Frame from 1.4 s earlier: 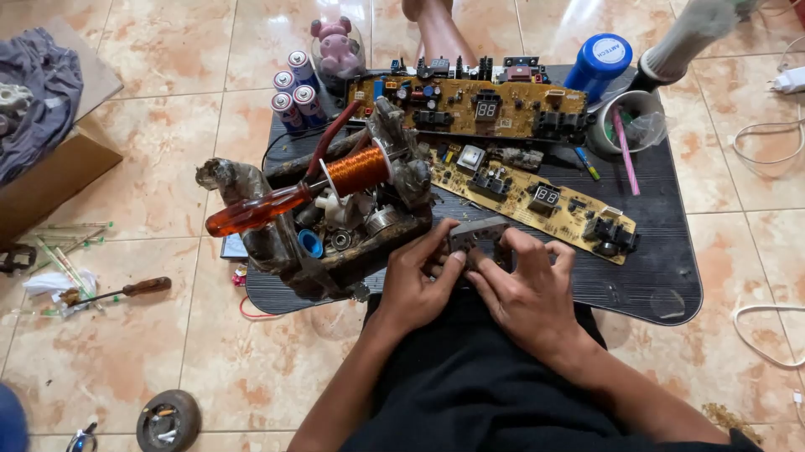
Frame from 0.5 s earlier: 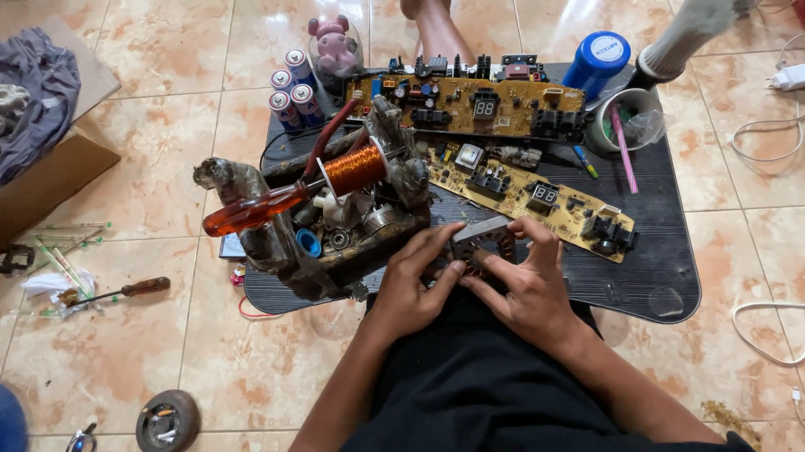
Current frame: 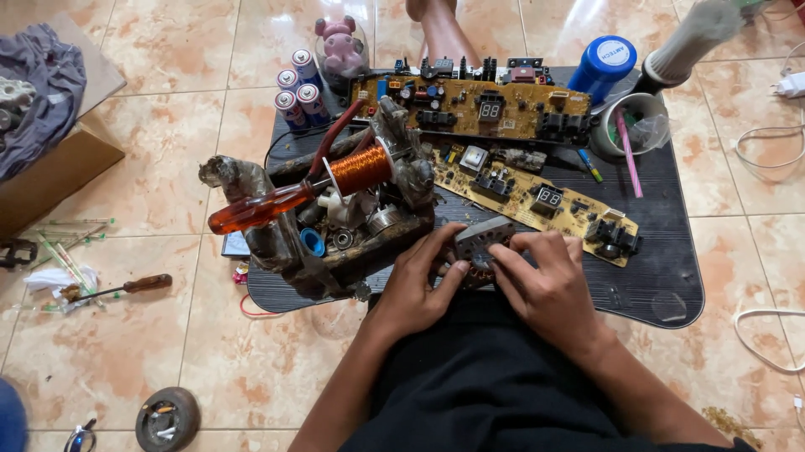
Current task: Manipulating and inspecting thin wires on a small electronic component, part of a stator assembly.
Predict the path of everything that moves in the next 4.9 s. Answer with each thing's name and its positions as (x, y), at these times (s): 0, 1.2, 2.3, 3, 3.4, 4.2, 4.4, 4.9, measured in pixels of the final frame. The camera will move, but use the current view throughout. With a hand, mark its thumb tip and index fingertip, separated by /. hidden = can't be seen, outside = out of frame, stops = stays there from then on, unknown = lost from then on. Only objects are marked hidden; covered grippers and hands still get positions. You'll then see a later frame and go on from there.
left hand: (461, 263)/(462, 220) (476, 270)/(474, 232) (477, 277)/(472, 235) (468, 265)/(474, 229) (463, 266)/(466, 222) (455, 255)/(453, 222) (455, 257)/(454, 224) (446, 258)/(448, 220)
right hand: (493, 263)/(494, 249) (483, 259)/(482, 252) (486, 256)/(485, 236) (481, 257)/(481, 241) (477, 246)/(480, 245) (483, 262)/(471, 255) (488, 260)/(482, 251) (455, 284)/(474, 251)

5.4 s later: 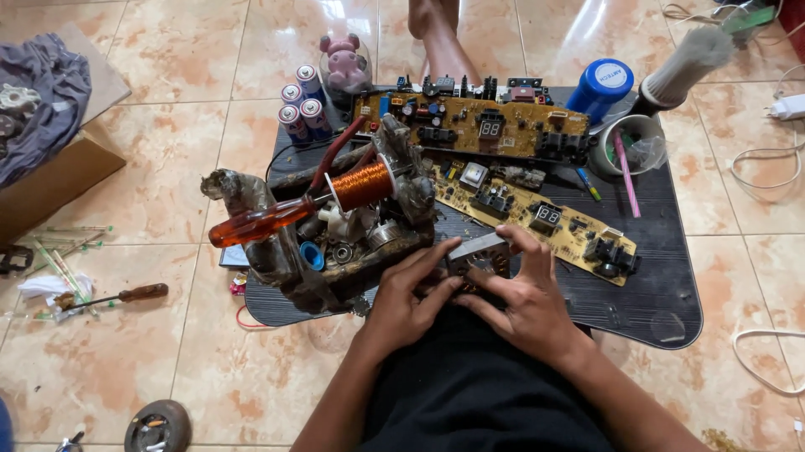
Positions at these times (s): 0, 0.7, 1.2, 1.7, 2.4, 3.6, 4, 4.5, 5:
left hand: (458, 282)/(459, 237) (460, 281)/(456, 239) (459, 282)/(455, 239) (459, 292)/(454, 240) (460, 293)/(454, 242) (467, 289)/(460, 231) (461, 276)/(452, 233) (454, 270)/(447, 234) (452, 272)/(441, 240)
right hand: (457, 300)/(468, 275) (479, 268)/(486, 266) (471, 278)/(473, 274) (468, 281)/(468, 276) (466, 278)/(469, 272) (469, 270)/(467, 263) (469, 258)/(469, 252) (478, 261)/(489, 266) (466, 306)/(462, 294)

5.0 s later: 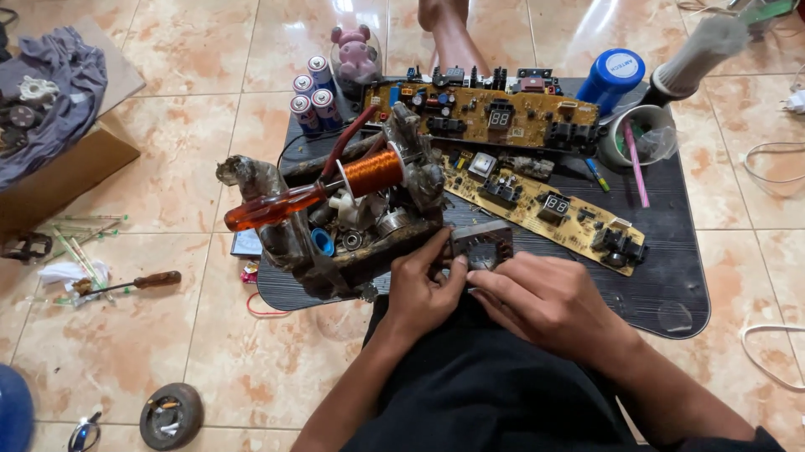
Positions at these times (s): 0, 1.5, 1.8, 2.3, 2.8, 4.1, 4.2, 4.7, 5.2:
left hand: (461, 258)/(450, 226) (458, 268)/(454, 227) (456, 265)/(452, 227) (458, 265)/(449, 231) (458, 260)/(449, 229) (461, 263)/(464, 225) stops
right hand: (474, 287)/(471, 276) (466, 274)/(475, 259) (464, 277)/(474, 257) (489, 258)/(489, 253) (477, 273)/(474, 267) (474, 247)/(474, 246) (476, 246)/(476, 246) (484, 266)/(487, 260) (469, 271)/(479, 256)

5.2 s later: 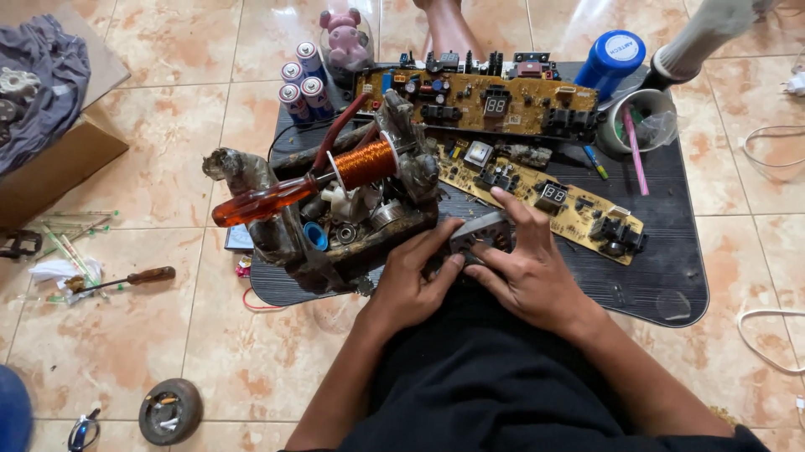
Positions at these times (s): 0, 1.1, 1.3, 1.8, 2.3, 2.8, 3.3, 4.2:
right hand: (465, 265)/(476, 248) (473, 263)/(481, 248) (489, 256)/(491, 249) (484, 253)/(486, 253) (478, 258)/(482, 256) (478, 256)/(480, 256) (471, 267)/(466, 263) (475, 250)/(474, 244)

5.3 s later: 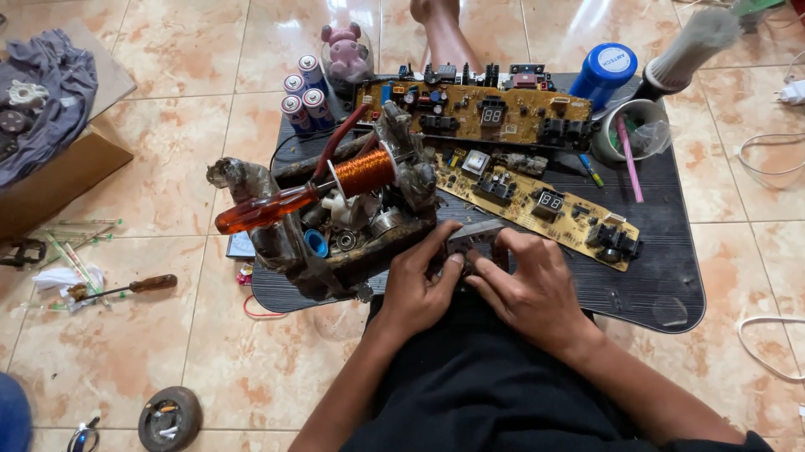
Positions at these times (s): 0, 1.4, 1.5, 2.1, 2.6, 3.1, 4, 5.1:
right hand: (471, 272)/(478, 258) (483, 257)/(485, 255) (482, 258)/(488, 258) (471, 269)/(470, 262) (477, 253)/(478, 252) (468, 265)/(470, 262) (471, 251)/(471, 247) (468, 283)/(472, 265)

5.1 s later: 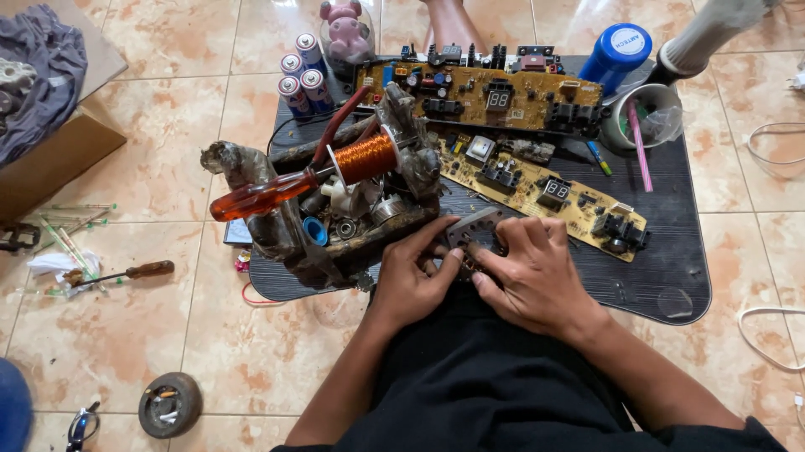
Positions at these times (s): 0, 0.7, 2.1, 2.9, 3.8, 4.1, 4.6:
left hand: (455, 249)/(457, 214) (468, 255)/(461, 222) (449, 264)/(454, 218) (453, 265)/(453, 220) (458, 257)/(463, 213) (461, 250)/(468, 210) (460, 242)/(468, 208)
right hand: (472, 274)/(477, 255) (466, 270)/(483, 266) (461, 276)/(467, 257) (484, 245)/(483, 239) (471, 236)/(474, 236) (471, 233)/(474, 231) (476, 249)/(479, 244)

